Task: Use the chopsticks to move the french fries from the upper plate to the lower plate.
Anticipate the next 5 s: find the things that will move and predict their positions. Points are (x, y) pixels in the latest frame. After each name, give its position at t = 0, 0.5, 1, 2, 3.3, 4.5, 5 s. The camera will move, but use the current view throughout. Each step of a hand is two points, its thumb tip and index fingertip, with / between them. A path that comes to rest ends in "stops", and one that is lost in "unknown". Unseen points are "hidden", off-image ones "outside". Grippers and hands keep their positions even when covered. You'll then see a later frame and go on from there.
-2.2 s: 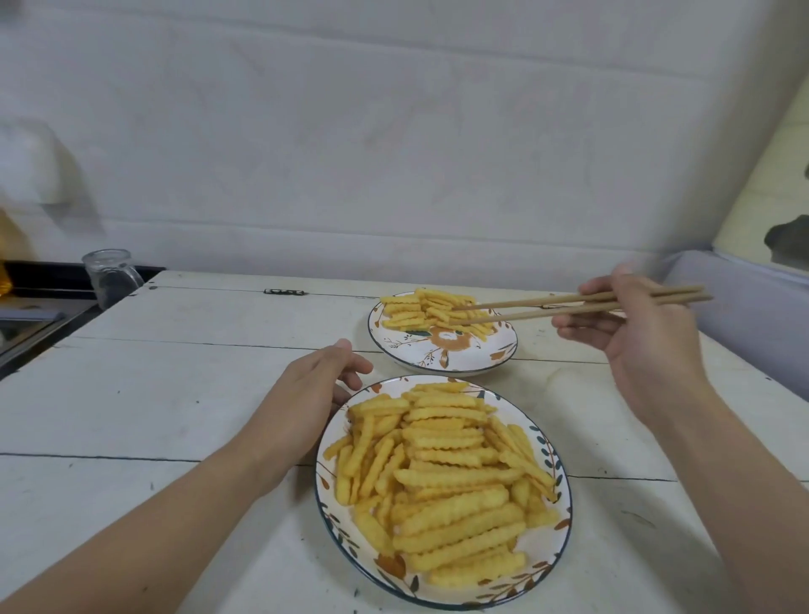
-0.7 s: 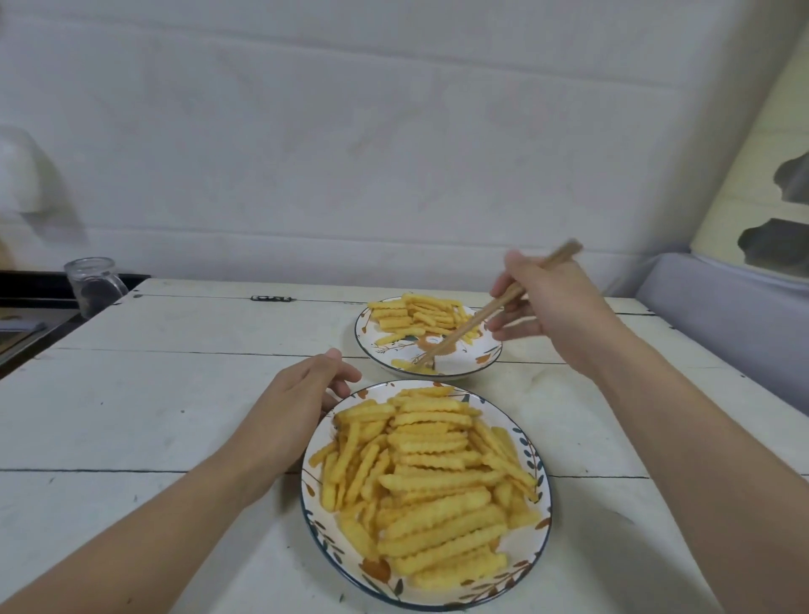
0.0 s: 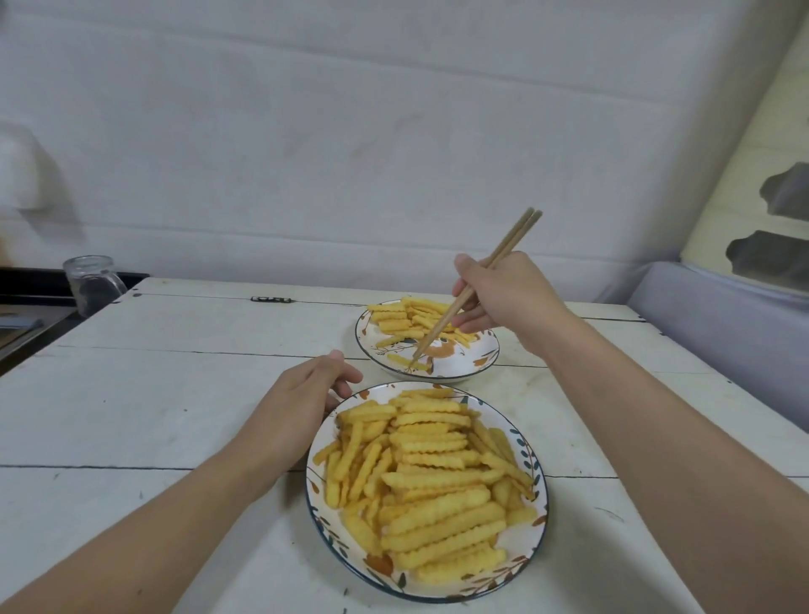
pair of wooden chopsticks: (475, 287) (536, 281) (539, 253) (500, 284) (518, 270) (489, 275) (487, 286)
short crinkle-cut fry: (408, 363) (433, 394) (426, 394) hidden hidden hidden hidden
long crinkle-cut fry: hidden hidden hidden hidden hidden (450, 412) (443, 459)
right hand: (459, 257)/(456, 294) (518, 231)/(510, 289) (526, 228)/(510, 258) (479, 228)/(483, 283) (517, 245)/(503, 274) (460, 215)/(472, 274) (451, 265)/(468, 302)

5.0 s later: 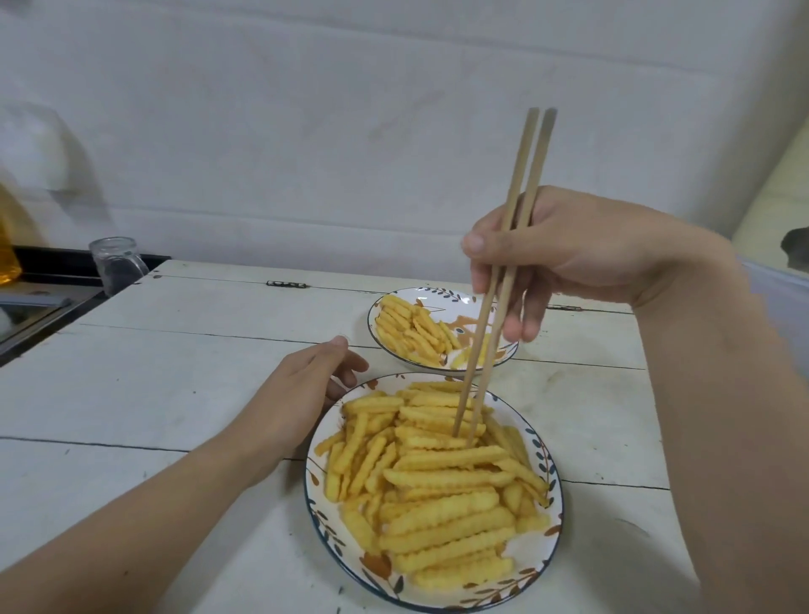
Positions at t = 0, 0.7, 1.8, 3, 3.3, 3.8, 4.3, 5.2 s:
pair of wooden chopsticks: (503, 273) (488, 244) (534, 229) (530, 209) (462, 259) (562, 256) (565, 270) (545, 318)
crinkle-cut fry: hidden hidden hidden hidden hidden (451, 359) (443, 426) (442, 420)
right hand: (464, 249)/(482, 291) (466, 216)/(467, 260) (505, 186)/(510, 233) (507, 167)/(500, 221) (447, 228)/(446, 267) (559, 209)/(535, 261) (523, 210)/(518, 295) (542, 278)/(517, 315)

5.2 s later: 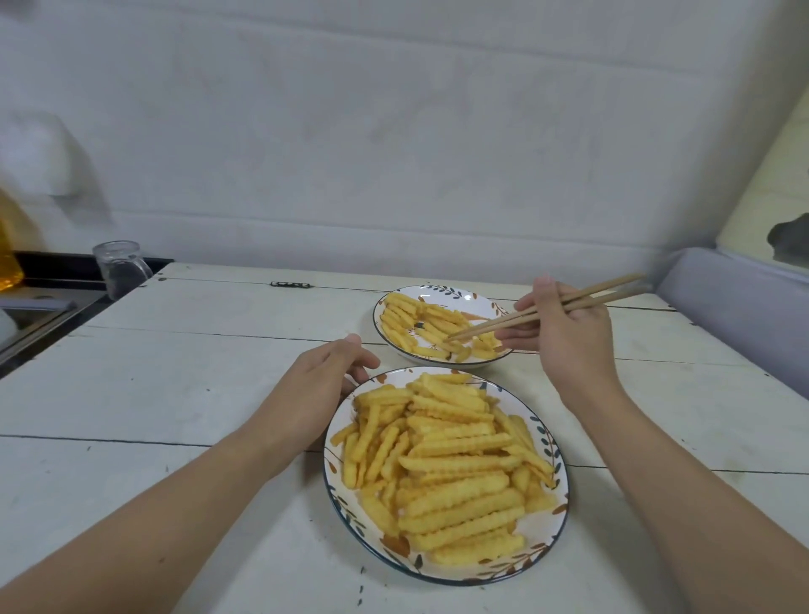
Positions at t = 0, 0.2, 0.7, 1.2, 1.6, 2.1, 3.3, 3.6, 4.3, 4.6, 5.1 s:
pair of wooden chopsticks: (546, 310) (555, 308) (579, 293) (605, 307) (615, 292) (548, 313) (601, 357) (608, 324) (561, 314) (547, 313) (598, 294)
long crinkle-cut fry: hidden (445, 334) (441, 328) (447, 393) (453, 420) (453, 420) (492, 507) (466, 440) (465, 460) stops
right hand: (542, 272)/(519, 308) (555, 272)/(525, 309) (591, 250)/(555, 292) (613, 241)/(582, 302) (615, 245)/(595, 287) (543, 280)/(516, 313) (591, 304)/(580, 349) (617, 249)/(605, 311) (556, 279)/(534, 309) (536, 283)/(516, 309) (604, 254)/(567, 293)

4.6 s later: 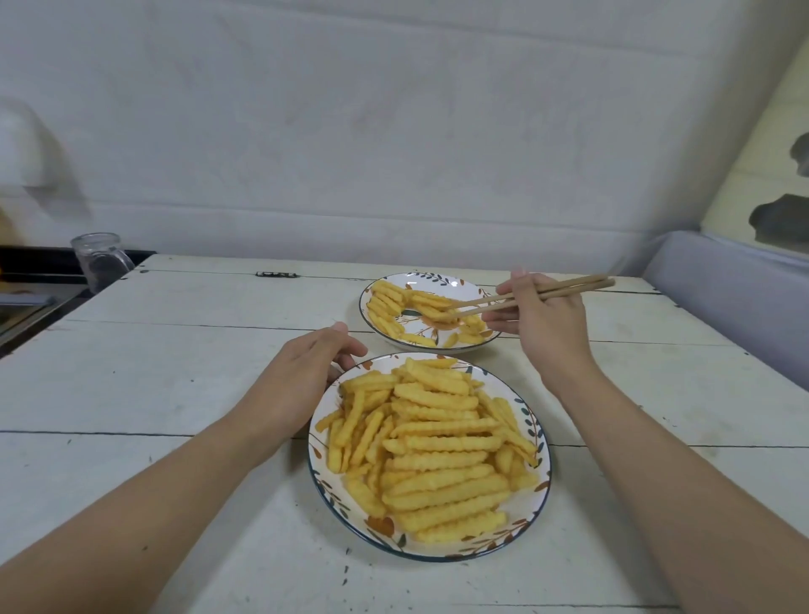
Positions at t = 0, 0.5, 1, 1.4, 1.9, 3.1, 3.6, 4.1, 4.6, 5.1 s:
pair of wooden chopsticks: (531, 296) (580, 276) (583, 293) (569, 347) (534, 364) (569, 328) (580, 270) (528, 297) (555, 333) (577, 287)
long curved crinkle-cut fry: (437, 313) (445, 304) (443, 372) (445, 513) (458, 535) stops
crinkle-cut fry: hidden hidden hidden hidden (429, 336) (434, 478) (431, 480) (431, 480) hidden hidden
slim pale crinkle-cut fry: hidden hidden hidden hidden hidden hidden (417, 342) (426, 341) (446, 475) (462, 487)
right hand: (520, 266)/(500, 293) (586, 236)/(550, 275) (592, 229)/(574, 281) (570, 291)/(550, 344) (527, 307)/(522, 351) (571, 252)/(560, 314) (576, 225)/(560, 265) (517, 263)/(494, 303) (561, 249)/(545, 318) (571, 237)/(565, 288)

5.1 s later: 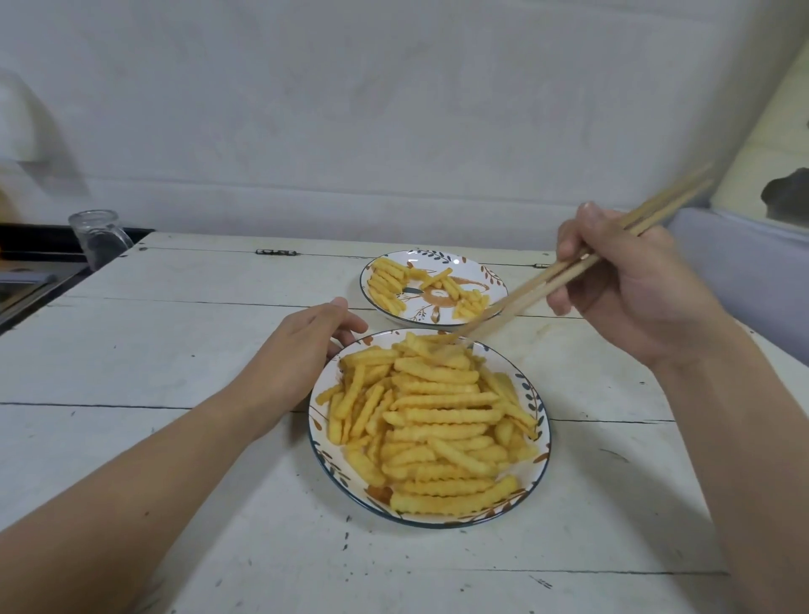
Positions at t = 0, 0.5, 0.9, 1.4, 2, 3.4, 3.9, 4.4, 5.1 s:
pair of wooden chopsticks: (582, 257) (486, 270) (501, 275) (538, 254) (547, 258) (532, 255) (542, 265) (575, 256) (540, 268)
short crinkle-cut fry: hidden hidden (397, 306) (426, 313) (437, 302) (373, 464) stops
crinkle-cut fry: hidden hidden hidden hidden hidden hidden (447, 291) (436, 350) (438, 359)
right hand: (577, 205)/(569, 258) (473, 242)/(454, 269) (487, 243)/(466, 275) (554, 207)/(512, 251) (546, 218)/(512, 263) (524, 224)/(507, 253) (545, 229)/(518, 263) (582, 188)/(559, 250) (530, 236)/(511, 266)

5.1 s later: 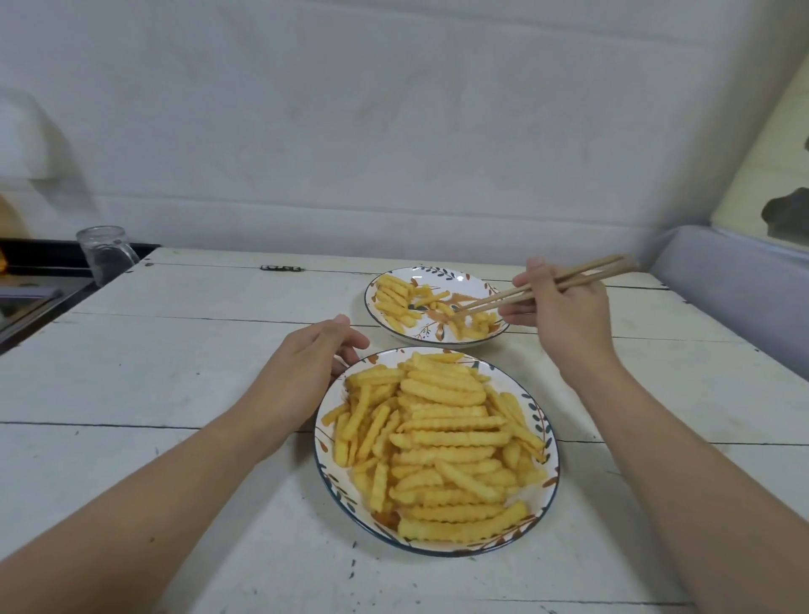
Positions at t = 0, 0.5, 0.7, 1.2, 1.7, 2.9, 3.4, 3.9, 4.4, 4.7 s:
pair of wooden chopsticks: (545, 287) (598, 304) (579, 320) (596, 290) (563, 342) (505, 279) (498, 310) (544, 270) (498, 289) (525, 287)
crinkle-cut fry: (453, 317) (474, 424) (462, 463) (469, 468) hidden hidden hidden hidden hidden hidden
crinkle-cut fry: hidden hidden hidden hidden hidden (411, 314) (356, 397) (372, 426) stops
left hand: (341, 313)/(368, 345) (342, 312)/(369, 344) (342, 313)/(368, 345) (342, 313)/(369, 345) (342, 313)/(369, 345) (340, 313)/(369, 345) (319, 306)/(355, 335) (323, 308)/(359, 337) stops
right hand: (535, 255)/(516, 285) (612, 216)/(598, 281) (583, 229)/(567, 303) (604, 214)/(584, 279) (567, 264)/(557, 320) (500, 243)/(474, 281) (510, 243)/(475, 305) (541, 226)/(516, 263) (482, 257)/(466, 289) (517, 250)/(496, 289)

